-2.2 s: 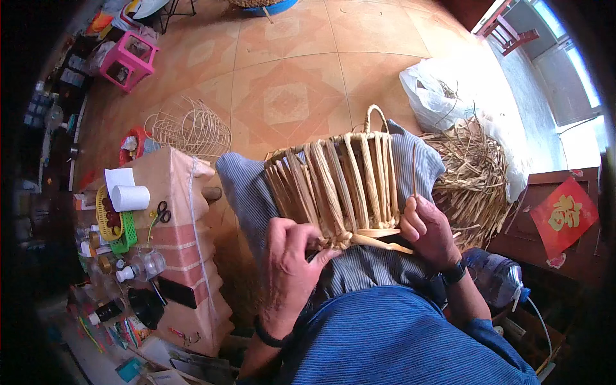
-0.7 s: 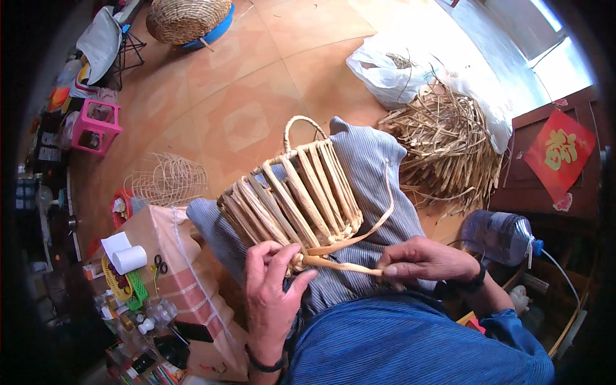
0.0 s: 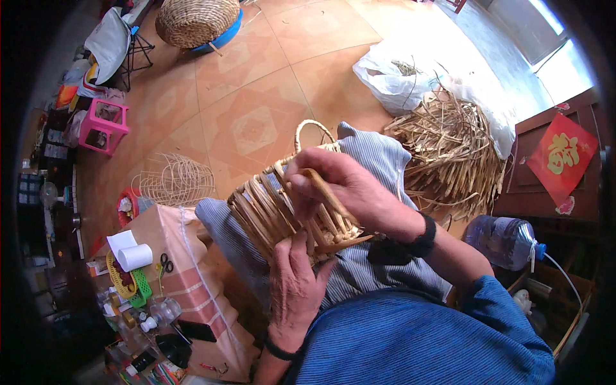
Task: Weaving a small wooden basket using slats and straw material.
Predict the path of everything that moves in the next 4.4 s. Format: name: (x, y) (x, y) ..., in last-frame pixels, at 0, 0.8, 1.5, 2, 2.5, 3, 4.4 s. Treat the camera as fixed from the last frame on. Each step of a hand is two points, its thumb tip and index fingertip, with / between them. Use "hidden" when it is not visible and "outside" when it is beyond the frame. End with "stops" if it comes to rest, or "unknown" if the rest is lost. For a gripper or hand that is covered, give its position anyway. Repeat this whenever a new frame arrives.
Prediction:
small slatted straw basket with handle: (289, 207) (284, 199) (298, 200) (300, 199) (299, 200) (295, 204) (296, 196)
thin-tipped straw weaving strand: (371, 236) (392, 194) (357, 251) (367, 250) (388, 274) (320, 167) (349, 222)
golden straw weaving strand: (322, 188) (296, 227) (352, 232) (377, 210) (416, 216) (376, 146) (376, 259)
left hand: (325, 261)/(304, 231) (326, 256)/(319, 238) (322, 263)/(315, 247) (322, 273)/(316, 244) (335, 259)/(330, 243) (331, 258)/(318, 224) (316, 259)/(316, 244)
right hand: (293, 182)/(294, 189) (290, 216)/(291, 194) (369, 238)/(367, 241) (396, 202)/(390, 220) (404, 281)/(382, 270) (313, 174)/(304, 175) (361, 228)/(355, 226)

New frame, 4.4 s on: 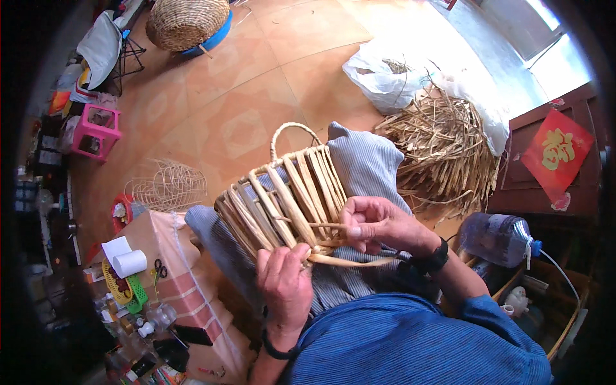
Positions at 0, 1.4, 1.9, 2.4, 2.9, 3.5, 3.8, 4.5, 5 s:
thin-tipped straw weaving strand: (337, 227) hidden (380, 253) (362, 275) (363, 282) (372, 296) (363, 292) (378, 266) (378, 264)
golden straw weaving strand: (366, 263) (396, 266) (315, 198) (280, 239) (265, 247) (283, 242) (257, 203) (346, 229) (350, 226)
left hand: (306, 264)/(305, 249) (312, 270)/(305, 255) (311, 270)/(294, 238) (304, 268)/(297, 245) (311, 269)/(301, 245) (319, 266)/(307, 242) (317, 264)/(309, 250) (313, 270)/(301, 251) (304, 272)/(294, 249)
right hand: (349, 233)/(343, 231) (348, 283)/(337, 254) (277, 204)/(274, 206) (291, 225)/(290, 218) (293, 232)/(293, 226) (302, 239)/(298, 223) (293, 235)/(288, 216) (363, 224)/(356, 218) (367, 227)/(368, 221)

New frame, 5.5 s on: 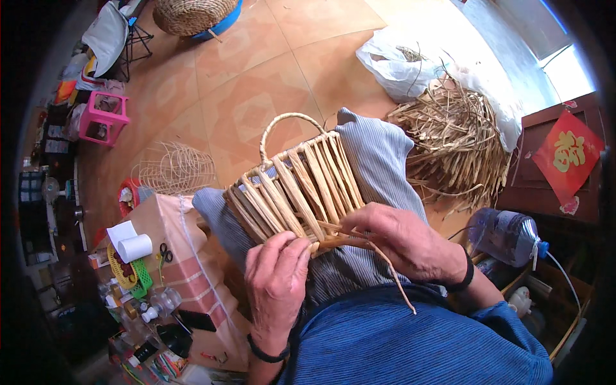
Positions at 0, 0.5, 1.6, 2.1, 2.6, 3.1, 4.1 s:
thin-tipped straw weaving strand: (385, 260) (391, 251) (392, 223) (376, 233) (388, 256) (332, 195) (292, 198)
golden straw weaving strand: (342, 230) (363, 218) (378, 223) (427, 216) (409, 221) (389, 225) (428, 188)
left hand: (305, 256)/(303, 241) (313, 244)/(320, 231) (315, 249)/(319, 231) (311, 244)/(319, 230) (296, 235)/(304, 220) (306, 244)/(312, 224) (321, 248)/(320, 229)
right hand: (358, 251)/(344, 230) (377, 221)/(378, 210) (406, 186)/(417, 140) (362, 247)/(352, 224) (349, 258)/(348, 243) (337, 170)/(334, 182) (313, 207)/(309, 191)

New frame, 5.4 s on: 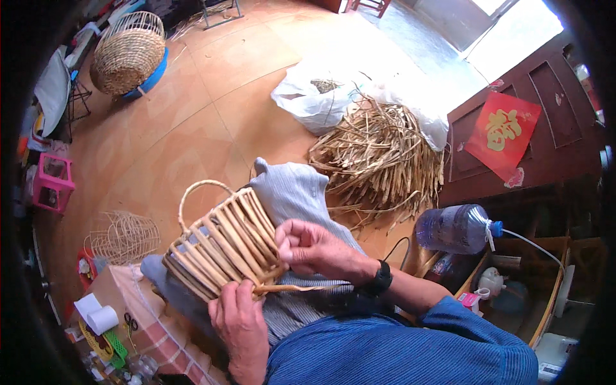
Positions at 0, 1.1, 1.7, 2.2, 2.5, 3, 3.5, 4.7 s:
small slatted straw basket with handle: (223, 245) (232, 247) (232, 249) (231, 243) (218, 255) (209, 250) (209, 250) (216, 254)
thin-tipped straw weaving strand: (279, 265) (292, 302) (297, 293) (306, 291) (270, 296) hidden hidden hidden
golden straw weaving strand: (303, 288) (319, 316) (321, 310) (319, 309) (302, 315) (361, 327) (361, 327) (313, 317)
pale thick straw strand: hidden (365, 157) (391, 139) (304, 259) (258, 309) (257, 282) (283, 234) (315, 252)
left hand: (258, 305)/(250, 285) (242, 310)/(232, 304) (247, 311)/(234, 299) (245, 327)/(227, 288) (202, 314)/(225, 318) (230, 298)/(216, 301) (211, 276)/(210, 295) (241, 293)/(238, 288)
right hand: (283, 253)/(280, 245) (370, 172)/(369, 169) (413, 148)/(414, 153) (336, 251)/(327, 229) (324, 293)/(300, 285) (241, 319)/(212, 294) (233, 295)/(230, 283) (256, 295)/(268, 282)

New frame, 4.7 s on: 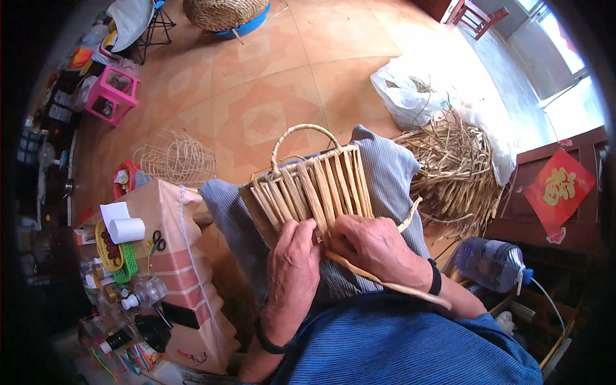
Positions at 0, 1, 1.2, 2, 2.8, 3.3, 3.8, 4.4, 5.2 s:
golden straw weaving strand: (385, 283) (383, 289) (385, 292) (393, 263) (316, 224) (319, 219) (371, 220) (395, 210) (402, 218)
pale thick straw strand: (402, 224) (398, 215) (401, 220) (407, 217) (409, 221) (412, 228) (375, 252) (380, 246) (398, 240)
left hand: (314, 242)/(315, 236) (311, 260)/(316, 252) (315, 256)/(323, 239) (315, 249)/(318, 236) (323, 263)/(325, 239) (319, 262)/(316, 247) (323, 265)/(323, 246) (312, 259)/(315, 239) (297, 253)/(297, 249)
right hand: (330, 249)/(346, 239) (350, 264)/(343, 253) (354, 266)/(342, 254) (340, 255)/(332, 246) (321, 229)/(325, 220) (327, 241)/(318, 217) (381, 225)/(373, 220) (390, 217)/(384, 217) (429, 186)/(429, 180)

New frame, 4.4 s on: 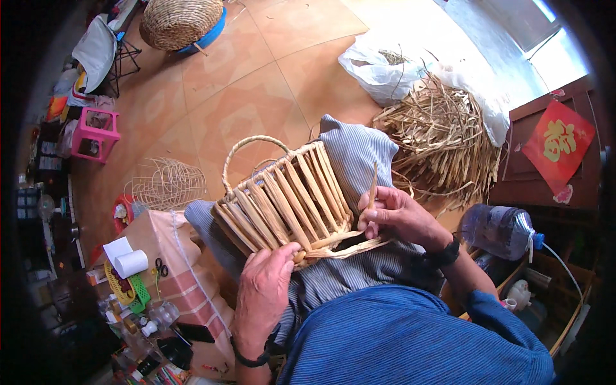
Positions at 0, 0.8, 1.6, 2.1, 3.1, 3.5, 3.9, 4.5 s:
golden straw weaving strand: (371, 202) (376, 212) (361, 227) (361, 227) (388, 205) (377, 207) (364, 203) (381, 199)
pale thick straw strand: (351, 250) (375, 237) (365, 243) (365, 243) (400, 220) (397, 227) (400, 225) (335, 265)
long tan straw strand: hidden (420, 144) (437, 110) (296, 253) (394, 215) (392, 221) (389, 218) (389, 204)
left hand: (293, 267)/(292, 247) (280, 263)/(279, 259) (230, 250)/(220, 232) (288, 235)/(282, 226) (301, 250)/(286, 229) (298, 253)/(287, 233) (300, 258)/(297, 249) (300, 255)/(303, 241)
right hand: (368, 210)/(363, 210) (419, 160)/(418, 153) (443, 144)/(436, 130) (292, 274)/(285, 241) (331, 246)/(332, 236) (323, 246)/(322, 237) (326, 259)/(320, 247) (337, 257)/(337, 241)

